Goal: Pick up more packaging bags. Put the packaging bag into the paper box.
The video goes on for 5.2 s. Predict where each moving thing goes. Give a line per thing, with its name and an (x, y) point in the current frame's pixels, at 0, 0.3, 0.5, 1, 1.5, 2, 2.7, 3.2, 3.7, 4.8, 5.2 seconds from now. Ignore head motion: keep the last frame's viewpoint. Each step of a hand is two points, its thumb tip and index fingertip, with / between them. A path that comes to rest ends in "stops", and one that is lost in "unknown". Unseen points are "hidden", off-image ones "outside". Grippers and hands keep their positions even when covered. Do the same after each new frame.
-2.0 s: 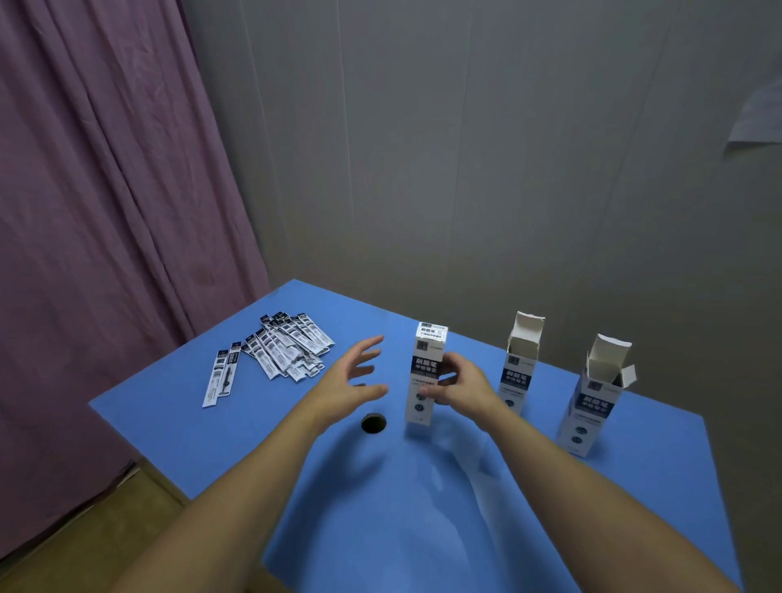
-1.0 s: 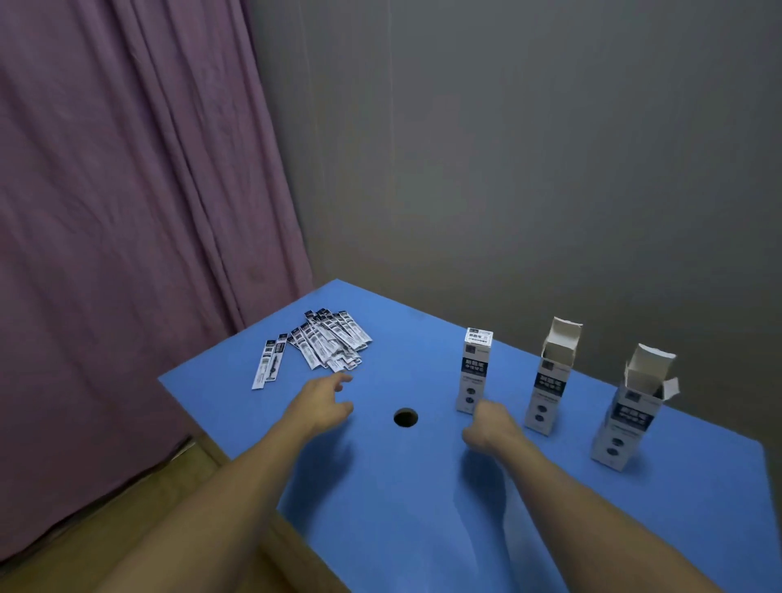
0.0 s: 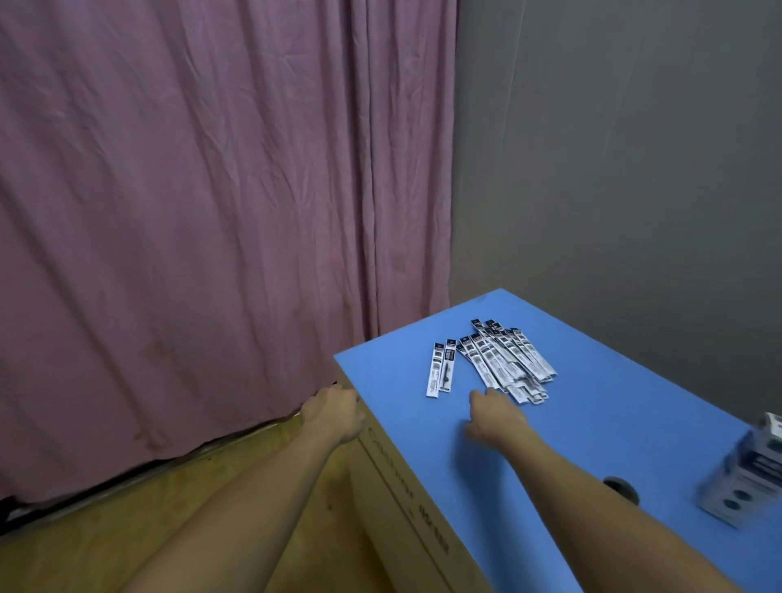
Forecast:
pair of narrow black and white packaging bags: (441, 368) (441, 368) (441, 368) (441, 372) (442, 366) (424, 338) (477, 353) (595, 448) (725, 567) outside outside
left hand: (357, 407)/(355, 397) (356, 378)/(354, 379) (378, 361)/(375, 367) (446, 350)/(432, 356) (439, 356)/(438, 353) (423, 337)/(422, 329) (480, 353)/(472, 351) (594, 456)/(595, 453) (727, 583)/(734, 583) outside outside
right hand: (474, 419)/(479, 406) (459, 396)/(466, 385) (468, 385)/(474, 371) (465, 349)/(471, 341) (474, 347)/(479, 339) (464, 347)/(470, 342) (535, 420)/(564, 414) (675, 585)/outside outside outside outside

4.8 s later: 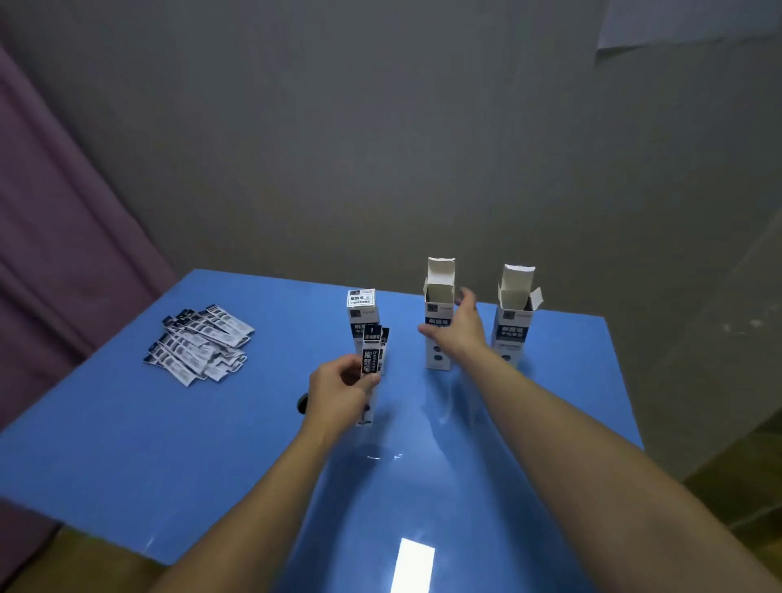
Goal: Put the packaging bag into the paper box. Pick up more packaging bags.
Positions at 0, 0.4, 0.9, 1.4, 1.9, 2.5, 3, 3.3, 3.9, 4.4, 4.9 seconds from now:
open white and navy paper box: (439, 322) (416, 344) (397, 423) (391, 440) (390, 458) (389, 452) (385, 433) (392, 447) (392, 430) stops
pair of narrow black and white packaging bags: (371, 372) (351, 370) (315, 398) (335, 431) (343, 461) (387, 430) (402, 432) (387, 437) (393, 406) stops
left hand: (372, 378)/(375, 373) (352, 378)/(353, 368) (329, 399)/(325, 386) (357, 420)/(347, 400) (366, 446)/(349, 422) (394, 434)/(383, 408) (414, 445)/(396, 401) (397, 449)/(384, 398) (306, 459)/(295, 417) (223, 484)/(224, 456) (32, 539)/(32, 513)
right hand: (419, 325)/(460, 290) (395, 359)/(414, 330) (374, 461)/(388, 409) (368, 481)/(377, 419) (366, 499)/(378, 437) (362, 491)/(373, 430) (362, 479)/(372, 413) (365, 477)/(378, 426) (378, 469)/(392, 425) (369, 537)/(374, 503) (152, 506)/(189, 447)

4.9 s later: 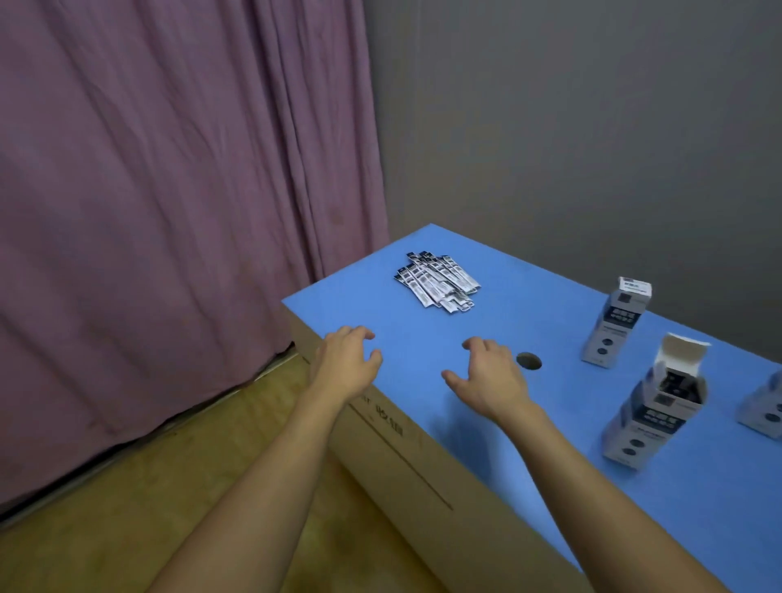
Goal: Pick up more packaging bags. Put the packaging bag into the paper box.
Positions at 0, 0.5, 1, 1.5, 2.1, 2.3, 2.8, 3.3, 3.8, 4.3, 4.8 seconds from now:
pair of narrow black and white packaging bags: hidden hidden (413, 275) (417, 274) (407, 286) (399, 281) (391, 270) (425, 301) (509, 350) (589, 359) (609, 330)
left hand: (376, 350)/(369, 336) (358, 312)/(354, 310) (382, 286)/(378, 295) (429, 265)/(411, 279) (408, 286)/(401, 285) (404, 284)/(395, 282) (394, 277)/(395, 272) (425, 308)/(426, 303) (504, 357)/(509, 352) (591, 371)/(598, 362) (628, 346)/(638, 335)
right hand: (445, 367)/(468, 342) (419, 326)/(437, 310) (432, 291)/(443, 284) (444, 276)/(454, 271) (439, 274)/(446, 270) (434, 275)/(441, 272) (417, 288)/(429, 286) (445, 340)/(464, 336) (538, 424)/(565, 423) (656, 466)/(686, 466) (661, 441)/(702, 413)

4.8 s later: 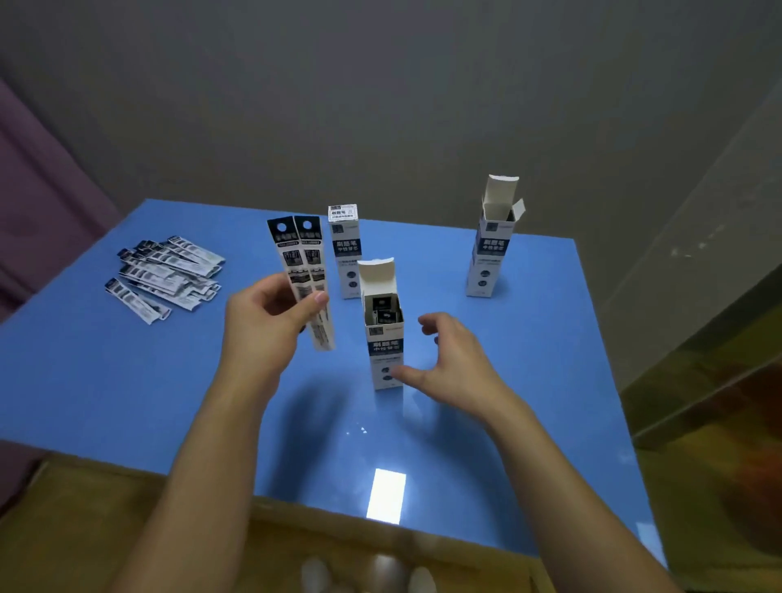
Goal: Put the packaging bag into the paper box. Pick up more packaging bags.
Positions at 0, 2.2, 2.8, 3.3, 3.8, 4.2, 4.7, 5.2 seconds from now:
open white and navy paper box: (385, 340) (388, 267) (389, 270) (388, 269) (386, 280) stops
pair of narrow black and white packaging bags: (384, 309) (388, 252) hidden hidden hidden hidden hidden hidden
pair of narrow black and white packaging bags: (307, 281) (369, 161) (392, 211) (393, 247) (385, 245) (385, 245) hidden hidden
left hand: (323, 295)/(321, 281) (381, 198)/(366, 182) (392, 244)/(386, 225) (387, 238)/(382, 221) (344, 224)/(335, 195) (261, 258)/(259, 247) (144, 323)/(140, 314) (48, 339)/(54, 328)
right hand: (392, 367)/(421, 317) (375, 275)/(379, 241) (373, 274)/(379, 241) (374, 274)/(380, 241) (384, 304)/(400, 269) (327, 325)/(339, 310) (230, 325)/(240, 303) (142, 331)/(153, 314)

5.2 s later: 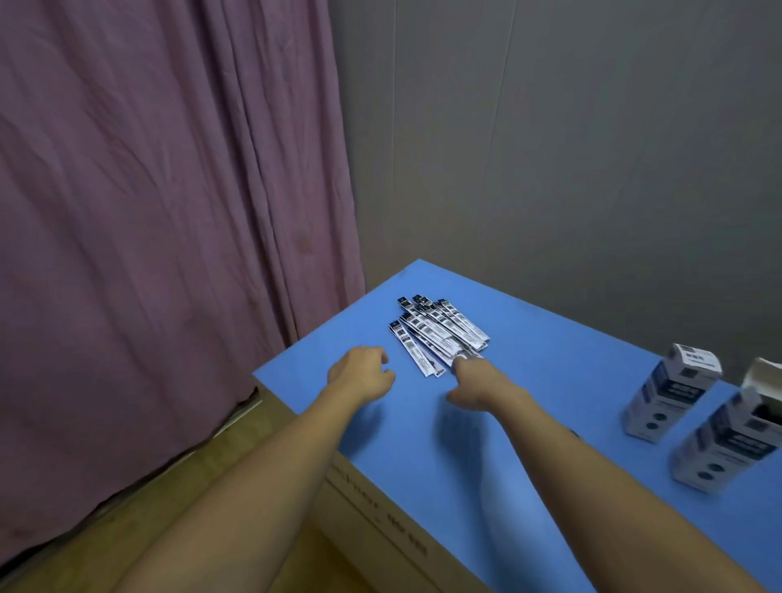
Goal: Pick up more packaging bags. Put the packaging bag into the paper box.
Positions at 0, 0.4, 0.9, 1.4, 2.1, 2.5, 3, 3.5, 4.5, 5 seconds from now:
open white and navy paper box: (731, 440) (731, 440) (731, 440) (731, 440) (731, 440) (731, 440) (731, 440) (731, 440) (763, 456) outside
pair of narrow black and white packaging bags: (415, 348) (415, 348) (419, 354) (389, 354) (380, 320) (411, 340) (573, 437) (660, 427) outside outside
left hand: (386, 369)/(383, 358) (379, 346)/(374, 351) (414, 333)/(399, 336) (393, 338)/(385, 331) (390, 316)/(384, 314) (426, 333)/(424, 331) (594, 441)/(597, 434) (686, 425)/(691, 420) outside outside
right hand: (454, 393)/(457, 378) (439, 367)/(442, 353) (452, 323)/(448, 316) (444, 307)/(442, 300) (424, 324)/(421, 316) (471, 354)/(467, 346) (658, 506)/(649, 486) (752, 496)/outside outside outside

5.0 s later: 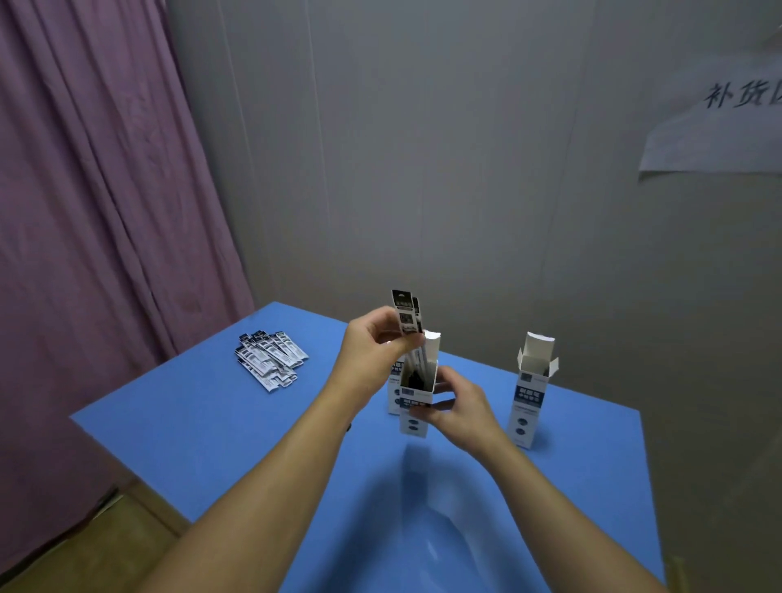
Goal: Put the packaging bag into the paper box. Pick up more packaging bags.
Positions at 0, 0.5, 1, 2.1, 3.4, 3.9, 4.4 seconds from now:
open white and navy paper box: (417, 395) (421, 391) (444, 405) (466, 426) stops
pair of narrow black and white packaging bags: (413, 339) (429, 350) (443, 374) hidden hidden hidden hidden
left hand: (422, 339)/(419, 329) (435, 368)/(430, 348) (392, 363)/(402, 346) (244, 357)/(252, 352) (195, 355)/(198, 359) (231, 350)/(229, 354) (254, 354)/(242, 356)
right hand: (413, 409)/(417, 379) (416, 399)/(425, 376) (434, 409)/(452, 397) (329, 392)/(341, 391) (268, 345)/(267, 346) (269, 341)/(275, 339) (277, 343)/(282, 339)

